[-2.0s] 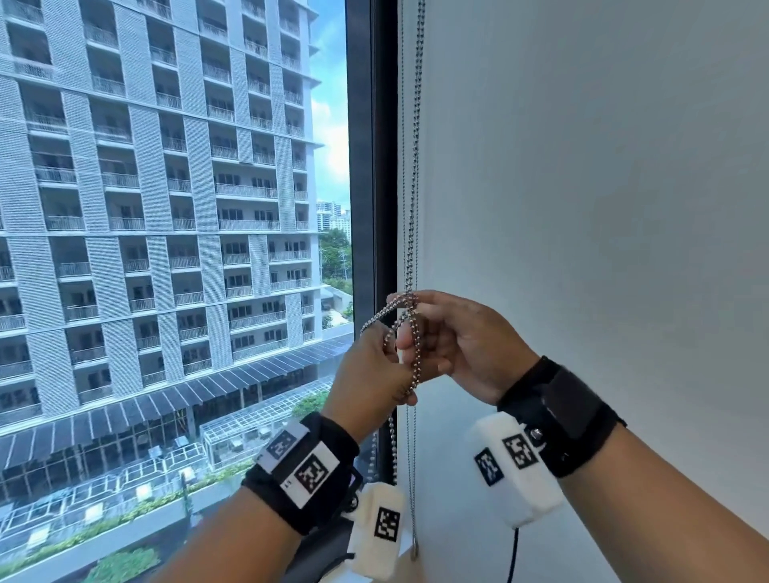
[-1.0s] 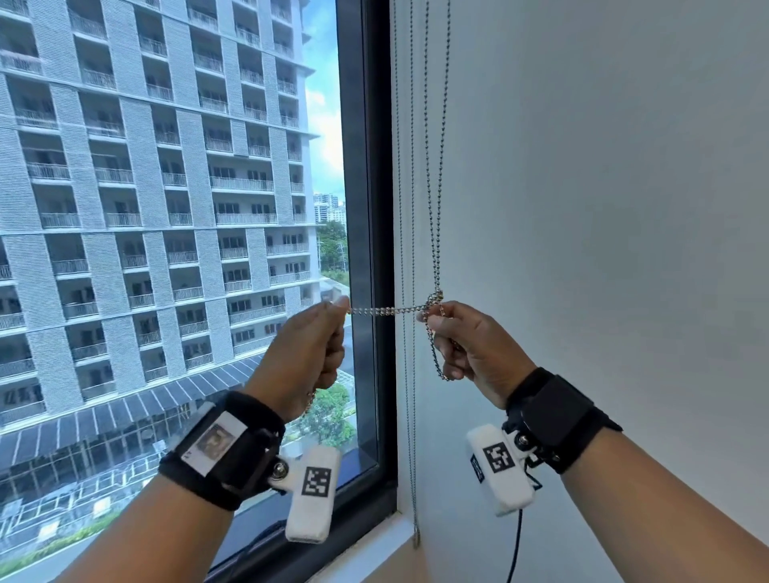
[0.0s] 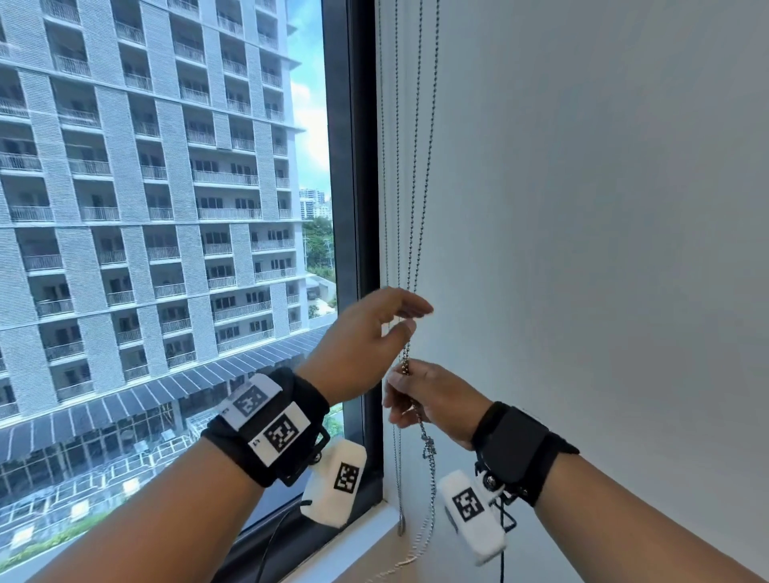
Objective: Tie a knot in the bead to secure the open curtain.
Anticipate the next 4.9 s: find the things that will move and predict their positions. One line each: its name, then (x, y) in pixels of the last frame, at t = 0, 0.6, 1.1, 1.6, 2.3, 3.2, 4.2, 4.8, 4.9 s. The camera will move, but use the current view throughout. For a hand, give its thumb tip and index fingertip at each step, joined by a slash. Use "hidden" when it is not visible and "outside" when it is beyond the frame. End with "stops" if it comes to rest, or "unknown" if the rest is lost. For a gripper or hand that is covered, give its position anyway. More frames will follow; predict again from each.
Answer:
silver beaded blind chain: (406, 367) (406, 265) (391, 196) (386, 174) (390, 226) (392, 238) (422, 248) (408, 355) (402, 357)
left hand: (405, 324)/(431, 313) (395, 308)/(385, 261) (401, 258)/(404, 215) (385, 229)/(382, 221) (398, 247)/(389, 247) (345, 205)/(361, 218) (377, 293)/(368, 316) (405, 344)/(399, 344) (407, 323)/(410, 315)
right hand: (389, 379)/(388, 394) (415, 260)/(409, 277) (388, 201)/(391, 216) (427, 147)/(411, 150) (398, 222)/(380, 206) (405, 284)/(396, 273) (434, 252)/(410, 266) (402, 340)/(392, 343) (396, 355)/(388, 370)

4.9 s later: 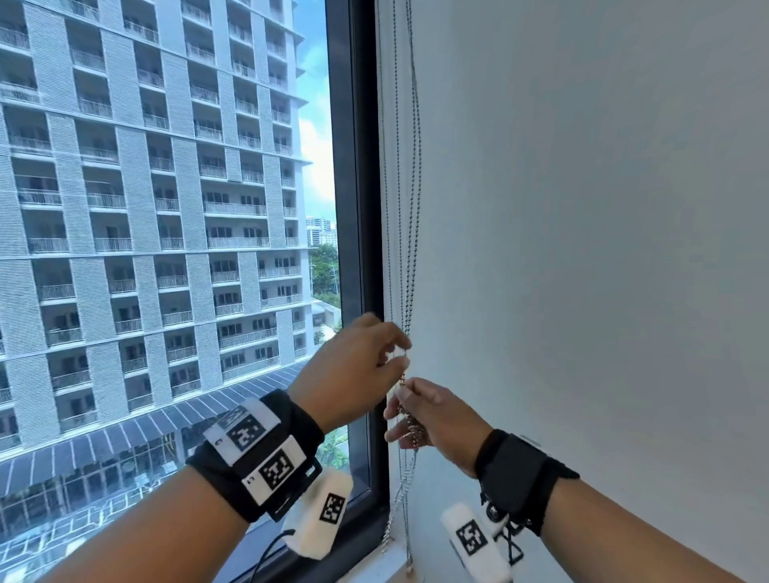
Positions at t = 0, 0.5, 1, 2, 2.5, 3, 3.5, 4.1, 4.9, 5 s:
silver beaded blind chain: (406, 391) (418, 312) (401, 201) (378, 225) (436, 197) (428, 234) (411, 237) (412, 223) (410, 281) (410, 279)
left hand: (410, 358)/(413, 350) (422, 391)/(433, 388) (372, 270)/(344, 197) (388, 272)/(380, 277) (428, 247)/(441, 232) (449, 243)/(431, 232) (419, 255)/(424, 251) (374, 214)/(385, 208) (392, 346)/(393, 342) (390, 367)/(392, 365)
right hand: (400, 388)/(393, 403) (408, 316)/(410, 326) (432, 181)/(433, 194) (388, 214)/(389, 223) (457, 163)/(456, 163) (433, 225)/(431, 226) (416, 242)/(417, 224) (423, 272)/(414, 256) (427, 287)/(411, 286) (426, 286)/(411, 286)

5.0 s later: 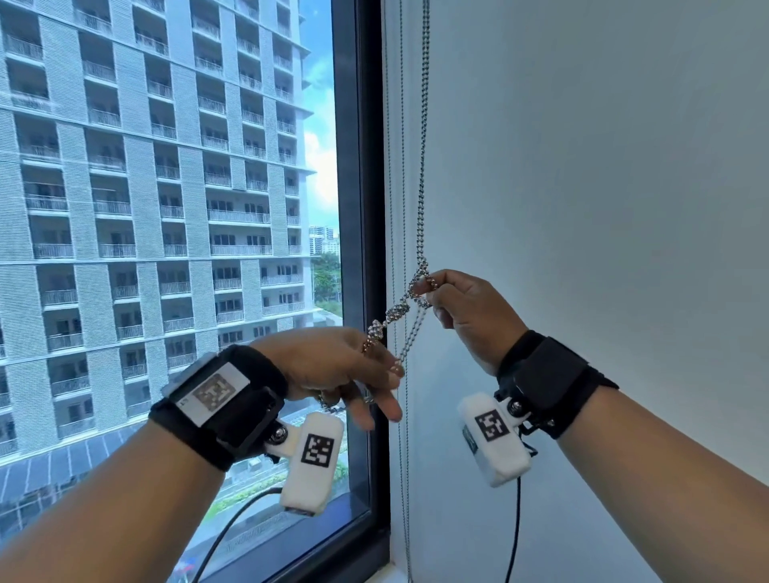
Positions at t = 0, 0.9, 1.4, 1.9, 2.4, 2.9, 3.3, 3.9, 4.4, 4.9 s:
silver beaded blind chain: (416, 288) (419, 354) (410, 334) (402, 270) (438, 82) (455, 174) (443, 215) (435, 220) (430, 212) (416, 211)
left hand: (394, 382)/(396, 380) (399, 423)/(388, 400) (392, 339)/(392, 349) (427, 316)/(424, 282) (430, 206)/(427, 207) (414, 201)/(435, 202) (442, 223)/(438, 213) (442, 237)/(443, 219) (425, 222)/(419, 208) (400, 196)/(405, 199)
right hand: (432, 296)/(416, 296) (411, 353)/(397, 354) (412, 343)/(405, 340) (396, 273)/(387, 267) (463, 59)/(456, 56) (468, 193)/(469, 198) (442, 218)/(439, 225) (441, 227)/(437, 243) (429, 234)/(427, 232) (426, 242)/(405, 236)

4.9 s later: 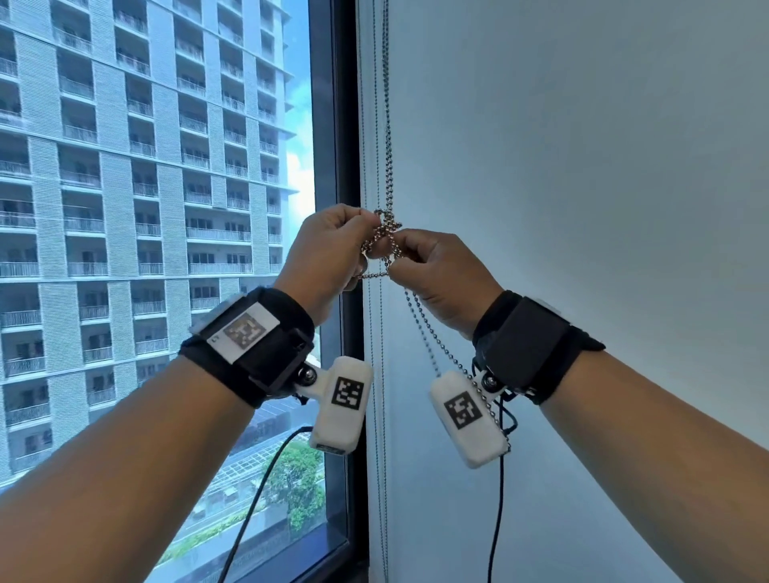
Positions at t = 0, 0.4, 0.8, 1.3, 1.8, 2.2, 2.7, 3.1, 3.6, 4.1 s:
silver beaded blind chain: (386, 238) (379, 243) (366, 249) (365, 258) (377, 263) (378, 267) (363, 270) (370, 268) (386, 283) (395, 293)
left hand: (369, 224)/(375, 227) (367, 244)/(368, 231) (353, 239)/(365, 226) (373, 266)/(383, 223) (379, 246)/(389, 239) (380, 260)/(392, 235) (370, 280)/(362, 223) (349, 264)/(353, 231) (356, 307)/(355, 330) (365, 357)/(365, 381)
right hand: (395, 268)/(375, 262) (390, 276)/(379, 280) (362, 275)/(354, 278) (369, 275)/(377, 278) (411, 216)/(407, 211) (398, 189)/(401, 207) (361, 270)/(360, 249) (383, 278)/(373, 263) (401, 282)/(388, 273) (405, 295)/(385, 280)

